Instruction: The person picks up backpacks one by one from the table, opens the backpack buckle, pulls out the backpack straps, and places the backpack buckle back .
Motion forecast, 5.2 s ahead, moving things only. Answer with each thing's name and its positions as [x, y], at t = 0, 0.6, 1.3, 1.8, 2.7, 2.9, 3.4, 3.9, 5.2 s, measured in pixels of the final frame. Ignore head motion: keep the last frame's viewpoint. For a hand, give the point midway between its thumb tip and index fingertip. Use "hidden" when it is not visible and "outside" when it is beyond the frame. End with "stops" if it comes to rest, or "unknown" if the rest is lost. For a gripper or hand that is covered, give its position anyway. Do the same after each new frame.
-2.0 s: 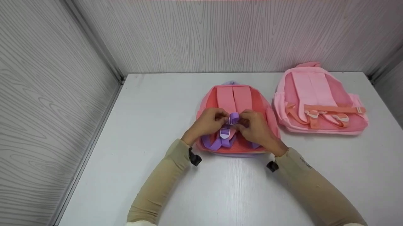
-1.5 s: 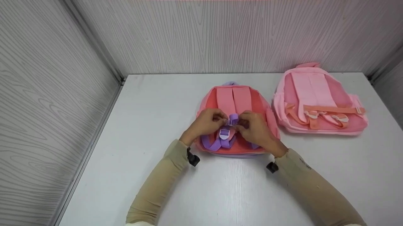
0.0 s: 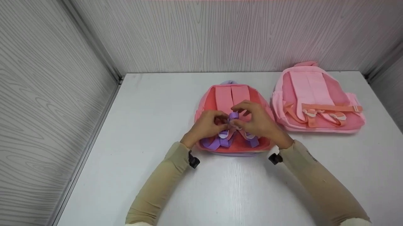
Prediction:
purple backpack strap: [234, 116] [234, 116] [235, 116] [242, 116] [250, 117] [251, 117] [251, 116] [250, 117] [255, 119]
right hand: [229, 114] [228, 114] [233, 112] [240, 112] [252, 111] [255, 109] [260, 106] [266, 108] [271, 112]

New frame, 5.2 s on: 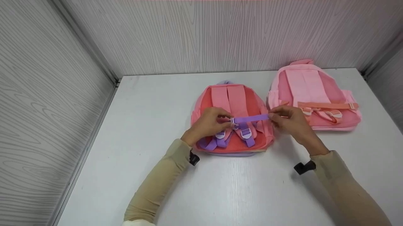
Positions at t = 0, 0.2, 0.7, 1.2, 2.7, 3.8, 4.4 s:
purple backpack strap: [251, 119] [251, 118] [252, 118] [252, 117] [257, 119] [257, 120] [259, 121]
white slider buckle: [232, 121] [235, 120] [237, 119] [241, 119] [255, 119] [263, 118] [268, 119]
left hand: [232, 119] [234, 119] [237, 118] [240, 117] [255, 117] [264, 116] [268, 117]

